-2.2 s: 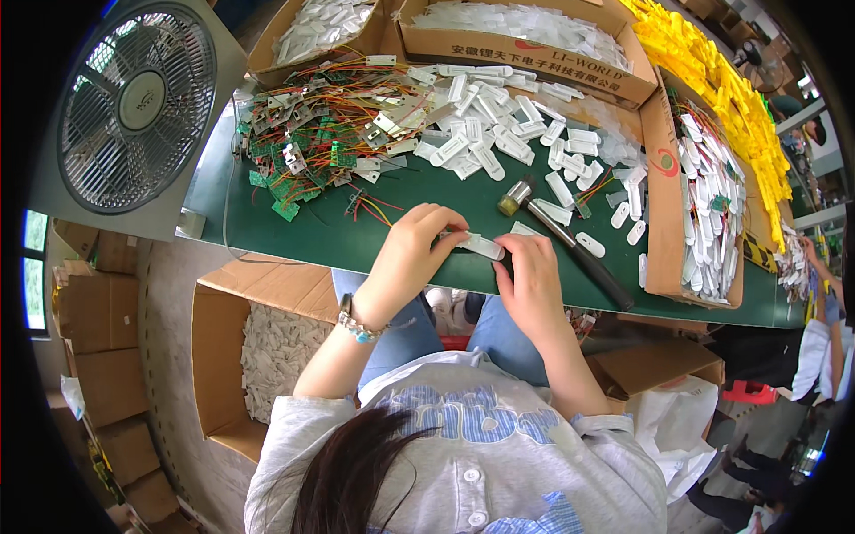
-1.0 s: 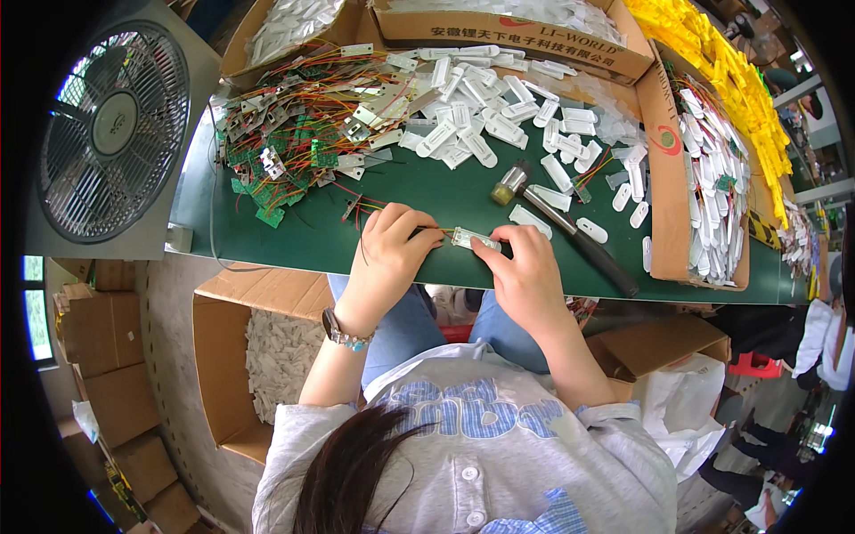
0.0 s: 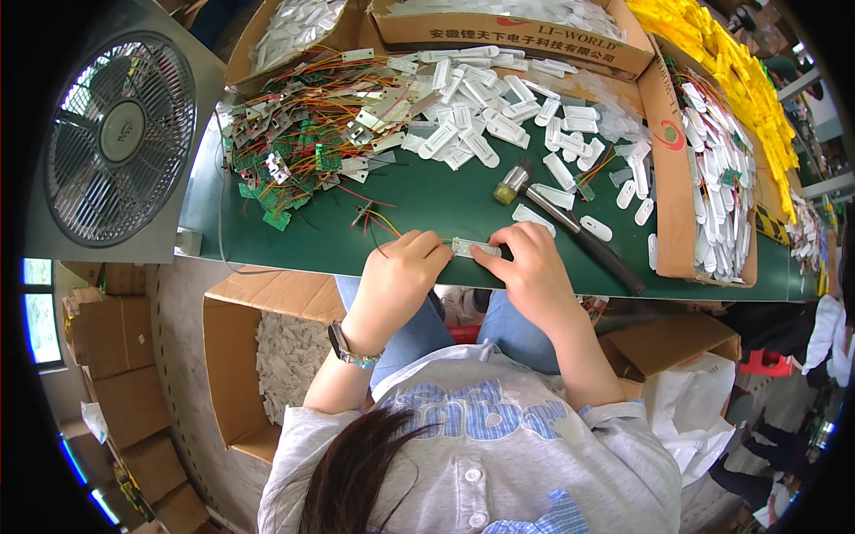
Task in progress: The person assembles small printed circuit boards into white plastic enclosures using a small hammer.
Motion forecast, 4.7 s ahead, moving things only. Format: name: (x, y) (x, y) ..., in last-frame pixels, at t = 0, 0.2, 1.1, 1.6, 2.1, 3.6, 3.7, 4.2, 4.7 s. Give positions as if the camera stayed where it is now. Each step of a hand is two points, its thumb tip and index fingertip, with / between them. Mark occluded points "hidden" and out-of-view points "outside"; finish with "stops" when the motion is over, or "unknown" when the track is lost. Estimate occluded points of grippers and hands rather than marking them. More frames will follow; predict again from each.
translucent plastic cover: hidden hidden hidden hidden (578, 116) (477, 244) (476, 245) (486, 243) (486, 243)
left hand: (436, 266)/(445, 254) (443, 260)/(452, 246) (449, 264)/(456, 239) (450, 259)/(460, 236) (455, 266)/(465, 242) (463, 262)/(466, 222) (464, 262)/(465, 222) (465, 264)/(465, 243) (463, 260)/(464, 242)
right hand: (491, 267)/(477, 253) (492, 268)/(480, 257) (478, 285)/(464, 268) outside (608, 140)/(591, 125) (505, 258)/(489, 242) (504, 260)/(487, 245) (509, 261)/(489, 246) (590, 256)/(601, 231)

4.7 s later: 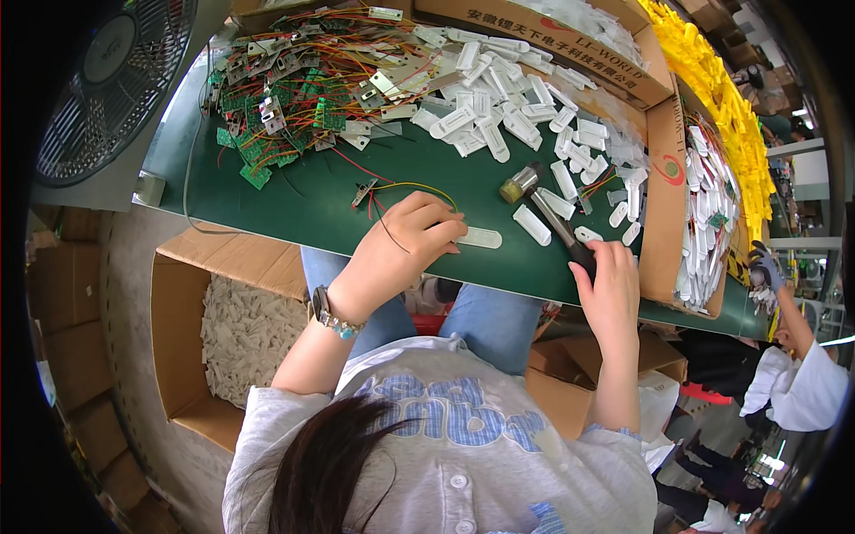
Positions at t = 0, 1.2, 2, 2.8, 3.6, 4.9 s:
white plastic enclosure: (477, 238) (478, 237) (479, 236) (478, 238) (545, 192) hidden
small circuit board with colored wires: (365, 192) (368, 191) (372, 191) (368, 192) (451, 209) hidden
small black-handled hammer: (557, 223) (566, 223) (641, 270) (611, 260) hidden (562, 231)
translucent plastic cover: (480, 238) (480, 237) (482, 236) (479, 238) (545, 192) hidden
left hand: (452, 252)/(458, 233) (455, 249)/(459, 229) (458, 254)/(457, 218) (457, 252)/(458, 217) (420, 269)/(430, 272) (438, 228)/(445, 189)
right hand: (574, 266)/(589, 245) (576, 280)/(587, 277) (595, 311)/(605, 300) (589, 307)/(602, 299) (549, 222)/(547, 198) (552, 100)/(557, 100)

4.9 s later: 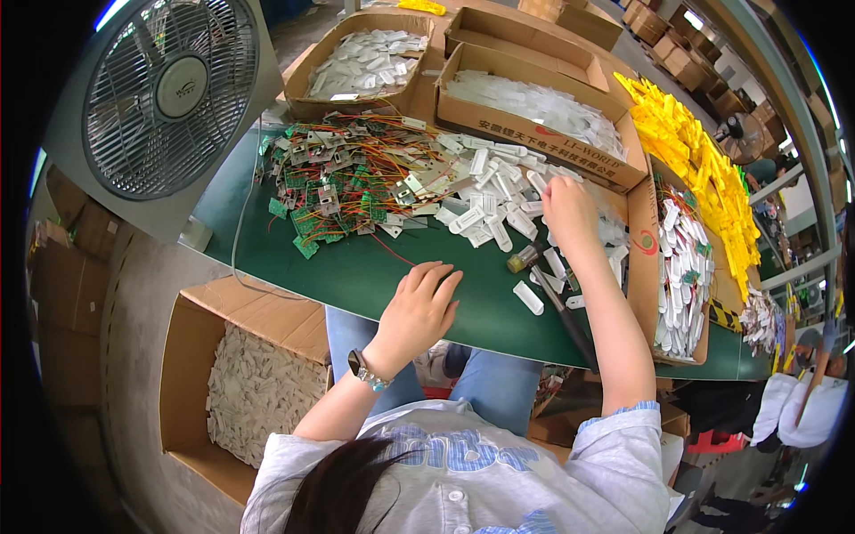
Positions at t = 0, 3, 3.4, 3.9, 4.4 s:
white plastic enclosure: (538, 183) (474, 286) (481, 283) (473, 289) hidden
left hand: (452, 305)/(458, 272) (385, 115)/(395, 99) (462, 242)/(474, 236) (431, 273)/(447, 244) (430, 300)/(432, 258)
right hand: (544, 194)/(548, 193) (477, 297)/(478, 280) (486, 297)/(487, 278) (477, 310)/(484, 276) (463, 340)/(461, 302)

